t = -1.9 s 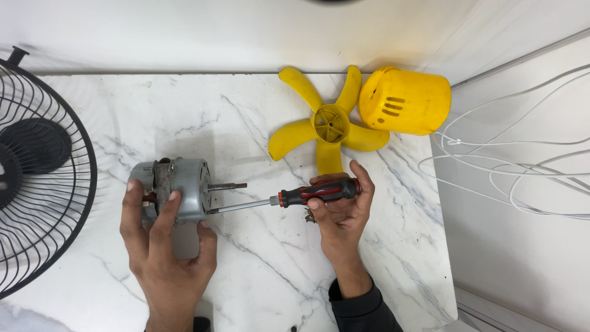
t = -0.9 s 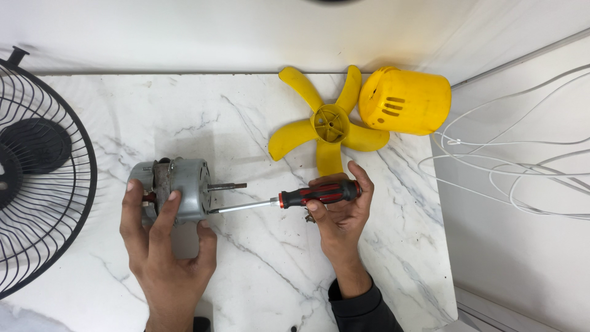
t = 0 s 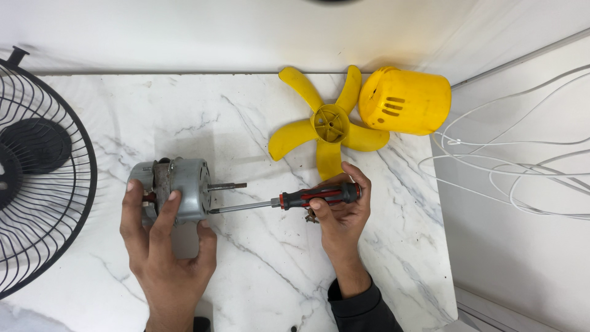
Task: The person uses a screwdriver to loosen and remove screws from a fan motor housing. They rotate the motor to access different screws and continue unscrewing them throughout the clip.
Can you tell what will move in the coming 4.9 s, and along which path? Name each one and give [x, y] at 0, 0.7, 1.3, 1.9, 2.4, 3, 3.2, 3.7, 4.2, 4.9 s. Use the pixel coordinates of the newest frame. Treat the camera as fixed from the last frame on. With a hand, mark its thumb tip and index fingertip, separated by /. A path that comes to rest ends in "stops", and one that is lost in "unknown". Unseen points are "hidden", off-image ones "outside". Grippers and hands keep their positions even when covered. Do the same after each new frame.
left hand: [200, 224]/[175, 194] [199, 224]/[174, 195] [199, 224]/[175, 194] [199, 225]/[176, 195] [199, 224]/[174, 194] [200, 225]/[175, 195] [200, 225]/[175, 195] [200, 223]/[175, 195] [211, 220]/[178, 194] [211, 220]/[176, 192]
right hand: [312, 196]/[345, 162] [312, 202]/[354, 160] [313, 202]/[354, 158] [312, 206]/[357, 165] [317, 207]/[361, 168] [318, 207]/[361, 163] [310, 208]/[363, 167] [308, 206]/[364, 169] [318, 203]/[355, 170] [316, 201]/[355, 167]

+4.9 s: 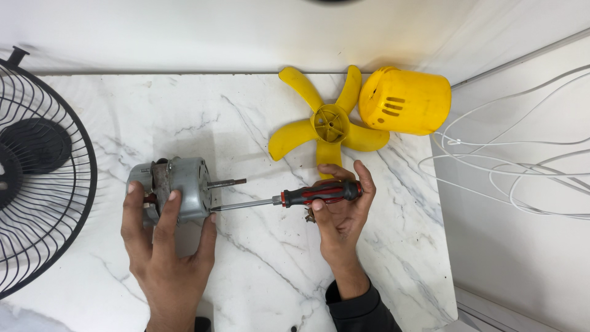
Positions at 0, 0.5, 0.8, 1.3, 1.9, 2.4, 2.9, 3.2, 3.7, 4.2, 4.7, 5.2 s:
gray metal fan motor: [174, 188] [174, 188] [174, 188] [174, 188] [174, 188] [174, 189] [173, 189] [173, 189] [174, 189] [176, 183] [196, 198] [196, 190]
red and black screwdriver: [299, 196] [299, 196] [299, 196] [298, 196] [298, 196] [298, 196] [298, 195] [297, 193] [297, 193] [322, 192] [286, 199] [253, 193]
left hand: [211, 219]/[176, 192] [211, 219]/[175, 192] [211, 219]/[176, 192] [210, 219]/[175, 192] [210, 219]/[175, 192] [210, 219]/[175, 192] [210, 219]/[175, 193] [216, 220]/[175, 195] [216, 217]/[175, 195] [198, 199]/[164, 187] [224, 218]/[148, 206] [223, 216]/[153, 185]
right hand: [316, 201]/[355, 166] [316, 201]/[354, 165] [314, 195]/[348, 164] [312, 197]/[347, 163] [317, 197]/[348, 161] [318, 200]/[347, 167] [313, 195]/[344, 162] [312, 191]/[341, 161] [311, 194]/[342, 160] [327, 202]/[375, 191] [277, 215]/[301, 212] [263, 222]/[260, 222]

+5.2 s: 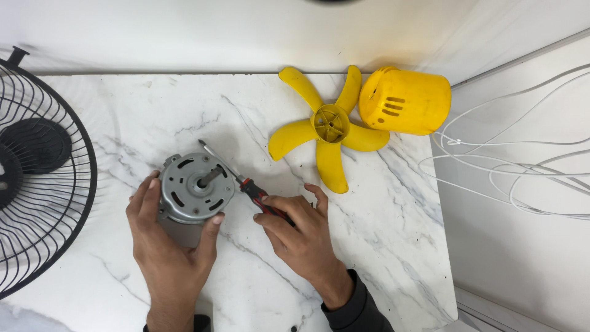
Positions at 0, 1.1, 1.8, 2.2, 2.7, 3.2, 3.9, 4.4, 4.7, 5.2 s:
gray metal fan motor: [195, 188] [191, 193] [186, 190] [184, 190] [185, 193] [186, 193] [182, 192] [184, 194] [187, 194] [207, 197]
small metal screw: hidden [305, 192] [287, 201] [276, 202] hidden hidden hidden hidden hidden hidden
left hand: [223, 214]/[152, 184] [222, 218]/[137, 192] [221, 218]/[179, 201] [201, 228]/[179, 204] [213, 219]/[157, 198] [226, 219]/[160, 190] [212, 223]/[133, 192] [215, 220]/[137, 186] [218, 223]/[141, 186] [232, 223]/[166, 189]
right hand: [263, 221]/[260, 221] [309, 193]/[310, 185] [288, 205]/[288, 194] [282, 211]/[281, 198] [281, 209]/[279, 196] [283, 212]/[274, 202] [284, 212]/[273, 202] [282, 211]/[274, 202] [282, 211]/[272, 198] [282, 215]/[271, 200]

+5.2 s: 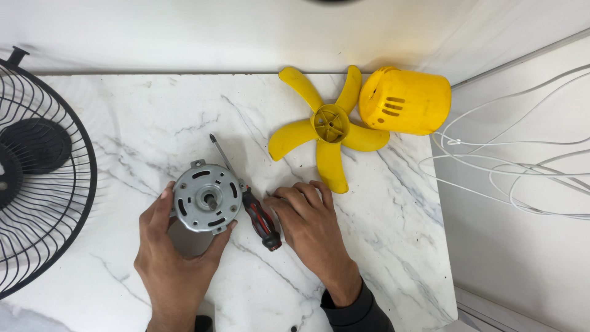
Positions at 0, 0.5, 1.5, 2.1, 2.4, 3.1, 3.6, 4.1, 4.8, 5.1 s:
gray metal fan motor: [206, 198] [208, 198] [214, 178] [222, 170] [221, 170] [222, 171] [221, 170] [220, 171] [220, 172] [221, 167]
small metal screw: hidden hidden hidden hidden hidden [275, 195] [238, 201] [236, 204] [232, 204] [232, 199]
left hand: [232, 223]/[165, 190] [232, 223]/[165, 192] [242, 207]/[172, 171] [241, 207]/[184, 160] [239, 208]/[183, 162] [240, 211]/[180, 168] [236, 209]/[178, 167] [236, 210]/[179, 168] [227, 204]/[181, 169] [228, 197]/[184, 164]
right hand: [281, 216]/[270, 201] [282, 221]/[269, 206] [284, 218]/[268, 202] [283, 207]/[274, 197] [281, 203]/[274, 192] [276, 198]/[275, 176] [237, 209]/[241, 199] [237, 209]/[243, 202] [234, 208]/[238, 198] [235, 205]/[237, 195]

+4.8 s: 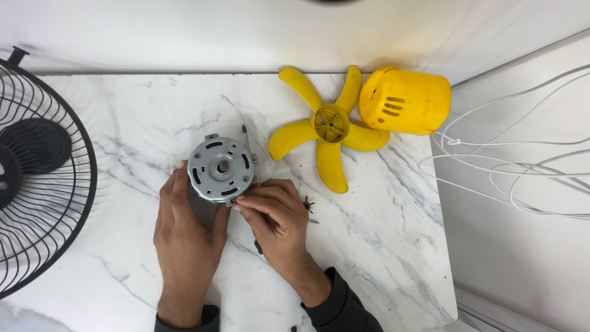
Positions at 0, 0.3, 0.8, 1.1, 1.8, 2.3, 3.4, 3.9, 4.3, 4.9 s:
left hand: [227, 203]/[181, 167] [228, 196]/[184, 162] [229, 209]/[223, 198] [233, 212]/[221, 198] [232, 208]/[223, 198] [225, 208]/[221, 200] [221, 212]/[224, 197] [218, 211]/[224, 199] stops
right hand: [234, 207]/[238, 197] [235, 204]/[237, 194] [238, 205]/[238, 196] [238, 205]/[237, 197] [245, 211]/[232, 206] [245, 218]/[227, 207] [243, 218]/[231, 210] [240, 227]/[232, 213] [238, 233]/[234, 213] [235, 234]/[233, 214]

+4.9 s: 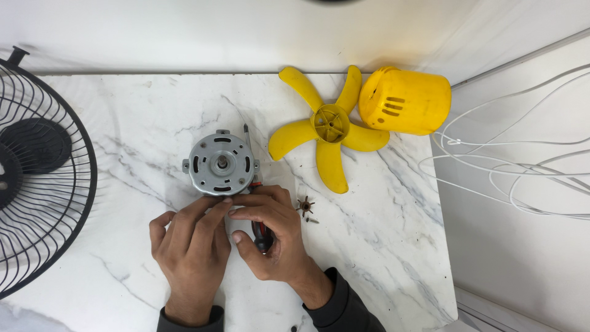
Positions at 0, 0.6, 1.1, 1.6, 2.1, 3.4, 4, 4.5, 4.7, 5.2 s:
left hand: [216, 211]/[223, 200] [222, 209]/[209, 203] [220, 211]/[210, 210] [223, 210]/[220, 203] [219, 212]/[221, 202] [219, 212]/[222, 203] [212, 209]/[208, 203] stops
right hand: [236, 234]/[234, 214] [242, 230]/[234, 212] [239, 239]/[236, 213] [242, 237]/[236, 210] [238, 239]/[237, 213] [231, 243]/[232, 216] [227, 253]/[230, 215] stops

